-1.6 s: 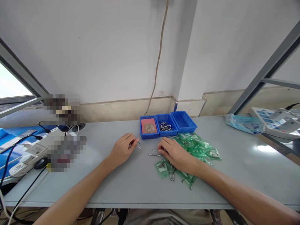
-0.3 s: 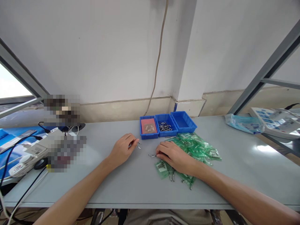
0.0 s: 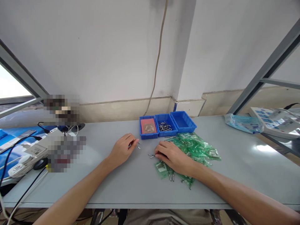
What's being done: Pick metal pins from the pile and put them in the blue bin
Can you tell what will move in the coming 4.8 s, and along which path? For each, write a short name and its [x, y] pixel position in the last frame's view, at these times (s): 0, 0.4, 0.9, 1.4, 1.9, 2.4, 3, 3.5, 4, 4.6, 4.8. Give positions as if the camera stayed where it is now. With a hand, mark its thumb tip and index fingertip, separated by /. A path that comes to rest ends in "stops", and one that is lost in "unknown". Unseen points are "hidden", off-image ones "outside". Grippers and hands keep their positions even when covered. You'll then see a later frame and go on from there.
small silver metal pins: [152, 156] [152, 155] [152, 154] [153, 153] [153, 152] [155, 151] [157, 149] [159, 149] [159, 148] [162, 138] [160, 138]
right hand: [158, 154]/[157, 157] [157, 154]/[158, 157] [157, 154]/[158, 155] [158, 153]/[158, 156] [159, 152]/[160, 155] [160, 150]/[161, 153] [162, 149]/[163, 152] [164, 149]/[165, 150] [164, 148]/[165, 150] [167, 141]/[167, 144] [167, 140]/[166, 143]

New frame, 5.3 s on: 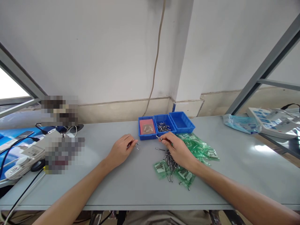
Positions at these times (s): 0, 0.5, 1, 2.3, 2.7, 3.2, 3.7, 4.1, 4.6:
right hand: [165, 139]/[160, 141] [163, 140]/[162, 141] [161, 142]/[164, 142] [162, 141]/[160, 134] [162, 141]/[161, 137] [164, 139]/[158, 133] [162, 140]/[163, 138] [161, 140]/[162, 141] [163, 135]/[163, 142]

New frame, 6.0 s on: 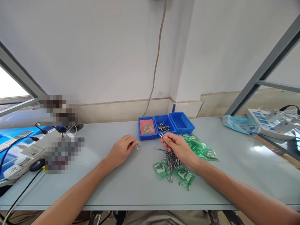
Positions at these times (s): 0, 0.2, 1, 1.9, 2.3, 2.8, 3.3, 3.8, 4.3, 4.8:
small silver metal pins: [161, 135] [162, 134] [165, 132] [171, 129] [165, 132] [164, 132] [163, 134] [159, 136] stops
right hand: [163, 136]/[162, 143] [163, 135]/[163, 143] [165, 133]/[167, 140] [171, 128]/[168, 132] [166, 133]/[163, 135] [165, 133]/[163, 137] [164, 136]/[163, 137] [162, 139]/[161, 139] [163, 136]/[161, 139] [163, 136]/[161, 140]

